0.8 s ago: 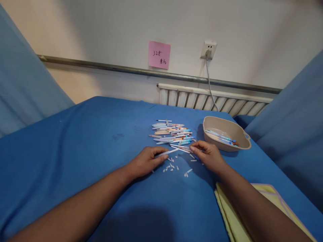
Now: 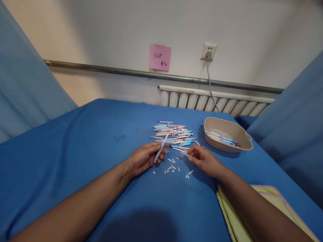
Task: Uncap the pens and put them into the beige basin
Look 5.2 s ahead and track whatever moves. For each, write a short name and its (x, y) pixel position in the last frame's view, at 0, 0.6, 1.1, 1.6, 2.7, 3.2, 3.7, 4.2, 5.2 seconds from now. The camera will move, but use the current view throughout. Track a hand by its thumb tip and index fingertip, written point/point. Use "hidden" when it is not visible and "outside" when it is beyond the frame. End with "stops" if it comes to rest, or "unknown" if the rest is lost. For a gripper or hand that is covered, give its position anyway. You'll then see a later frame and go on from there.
light blue pen with grey grip: (161, 149) (160, 147) (166, 145) (168, 150) (173, 161) (171, 161) (173, 161) (173, 161) (177, 155)
light blue pen barrel: hidden hidden hidden (185, 146) (182, 160) (182, 160) (182, 160) (182, 160) (182, 153)
left hand: (163, 147)/(168, 145) (163, 146)/(166, 144) (167, 148)/(168, 149) (168, 154)/(170, 153) (174, 164)/(178, 163) (175, 165)/(181, 163) (174, 165)/(177, 166) (174, 166)/(176, 159) (172, 157)/(176, 160)
right hand: (188, 157)/(189, 156) (190, 147)/(186, 145) (191, 148)/(189, 147) (191, 148)/(187, 148) (184, 161)/(179, 162) (180, 162)/(183, 166) (179, 164)/(180, 164) (178, 164)/(178, 161) (181, 159)/(177, 152)

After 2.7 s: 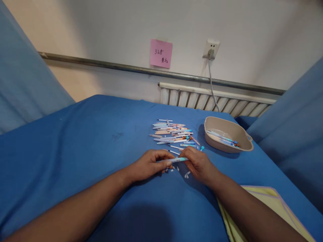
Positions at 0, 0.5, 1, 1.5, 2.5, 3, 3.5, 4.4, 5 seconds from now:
light blue pen with grey grip: (173, 161) (171, 161) (172, 161) (173, 161) (177, 154) (173, 148) (172, 146) (174, 156) (180, 154)
light blue pen barrel: (182, 159) (182, 160) (182, 160) (181, 160) (182, 153) (177, 146) (175, 144) (178, 157) (185, 154)
left hand: (174, 163)/(177, 163) (174, 165)/(180, 163) (174, 164)/(177, 165) (174, 165)/(176, 158) (172, 157)/(175, 159) (171, 152)/(168, 161) (170, 146)/(167, 155) (172, 156)/(173, 160) (171, 155)/(172, 156)
right hand: (184, 161)/(179, 161) (180, 162)/(182, 166) (178, 164)/(179, 164) (178, 164)/(178, 161) (181, 159)/(177, 152) (194, 147)/(191, 143) (211, 158)/(209, 157) (198, 152)/(194, 150) (197, 159)/(196, 156)

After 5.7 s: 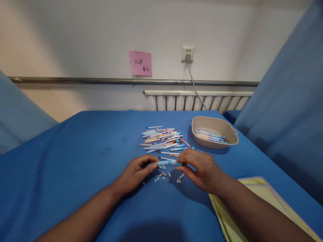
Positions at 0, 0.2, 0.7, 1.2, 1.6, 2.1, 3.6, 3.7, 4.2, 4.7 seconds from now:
light blue pen with grey grip: (166, 163) (166, 165) (165, 165) (167, 166) (167, 160) (169, 163) (214, 131) (214, 132) (216, 132) hidden
left hand: (158, 165)/(161, 166) (159, 167)/(162, 168) (161, 169)/(162, 172) (163, 169)/(164, 175) (163, 167)/(164, 169) (168, 171)/(167, 172) (209, 133)/(208, 132) (209, 133)/(208, 133) (211, 129)/(210, 128) (142, 152)/(142, 151)
right hand: (180, 169)/(177, 167) (177, 170)/(178, 167) (176, 162)/(183, 165) (178, 157)/(185, 167) (191, 142)/(181, 151) (178, 150)/(181, 156) (173, 158)/(166, 162) (173, 159)/(167, 164) (175, 157)/(171, 160) (181, 154)/(181, 156)

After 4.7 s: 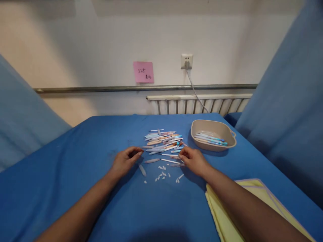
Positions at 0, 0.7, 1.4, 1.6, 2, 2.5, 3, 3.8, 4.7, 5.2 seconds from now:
white pen with grey grip: (142, 170) (147, 173) (155, 177) (152, 167) (146, 151) (150, 158) (153, 158) (154, 165) (160, 160) (159, 159)
white pen refill: (171, 161) (171, 161) (171, 161) (171, 161) (173, 159) (172, 161) (171, 156) (166, 164) (163, 156) (161, 154)
left hand: (144, 153)/(145, 153) (147, 172)/(149, 173) (155, 176)/(155, 179) (163, 169)/(163, 172) (148, 150)/(148, 151) (152, 156)/(152, 157) (154, 160)/(155, 158) (156, 168)/(158, 161) (160, 164)/(163, 167) (159, 163)/(160, 164)
right hand: (180, 156)/(180, 158) (178, 163)/(177, 164) (179, 161)/(179, 160) (180, 161)/(179, 159) (183, 160)/(181, 159) (183, 161)/(181, 161) (180, 161)/(177, 161) (175, 164)/(173, 166) (187, 146)/(190, 151) (187, 165)/(186, 163)

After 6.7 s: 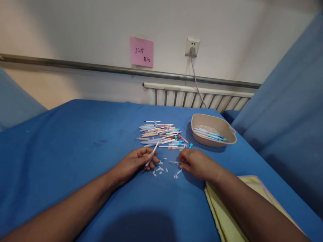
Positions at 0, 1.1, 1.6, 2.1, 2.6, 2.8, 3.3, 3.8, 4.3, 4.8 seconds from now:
white pen with grey grip: (151, 155) (155, 160) (159, 166) (159, 167) (159, 167) (165, 165) (165, 166) (166, 164) (167, 165) (165, 162)
clear pinkish pen barrel: (175, 163) (174, 155) (168, 165) (167, 166) (167, 166) (173, 163) (172, 164) (173, 163) (176, 161) (176, 158)
white pen refill: (155, 147) (162, 157) hidden hidden hidden hidden hidden hidden hidden hidden
left hand: (155, 154)/(157, 156) (158, 163)/(161, 161) (162, 169)/(168, 167) (162, 170)/(167, 168) (162, 169)/(167, 167) (162, 169)/(166, 167) (161, 167)/(165, 167) (160, 165)/(164, 165) (162, 172)/(165, 171) (156, 156)/(164, 164)
right hand: (182, 166)/(181, 162) (180, 152)/(177, 156) (172, 163)/(170, 165) (172, 167)/(171, 167) (172, 165)/(171, 165) (172, 168)/(171, 162) (173, 167)/(170, 166) (171, 171)/(169, 162) (171, 164)/(171, 164) (171, 159)/(176, 162)

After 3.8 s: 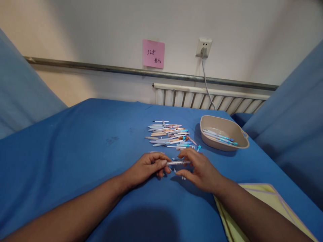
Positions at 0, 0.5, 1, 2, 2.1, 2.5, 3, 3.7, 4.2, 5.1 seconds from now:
white pen with grey grip: (175, 163) (176, 164) (174, 161) (171, 157) (186, 138) (216, 124) (212, 128) hidden hidden hidden
clear pinkish pen barrel: (182, 163) (185, 161) (185, 157) (177, 157) hidden hidden hidden hidden hidden hidden
left hand: (169, 163)/(172, 164) (171, 170)/(174, 169) (166, 154)/(173, 163) (166, 154)/(170, 157) (165, 153)/(169, 154) (165, 153)/(168, 153) (165, 158)/(168, 156) (152, 143)/(152, 142) (157, 151)/(159, 150) (159, 154)/(157, 155)
right hand: (179, 170)/(178, 161) (180, 163)/(180, 163) (180, 158)/(184, 161) (179, 160)/(175, 157) (196, 140)/(192, 138) (221, 127)/(219, 126) (215, 125)/(215, 123) (188, 145)/(186, 145) (182, 148)/(180, 148) (183, 151)/(181, 152)

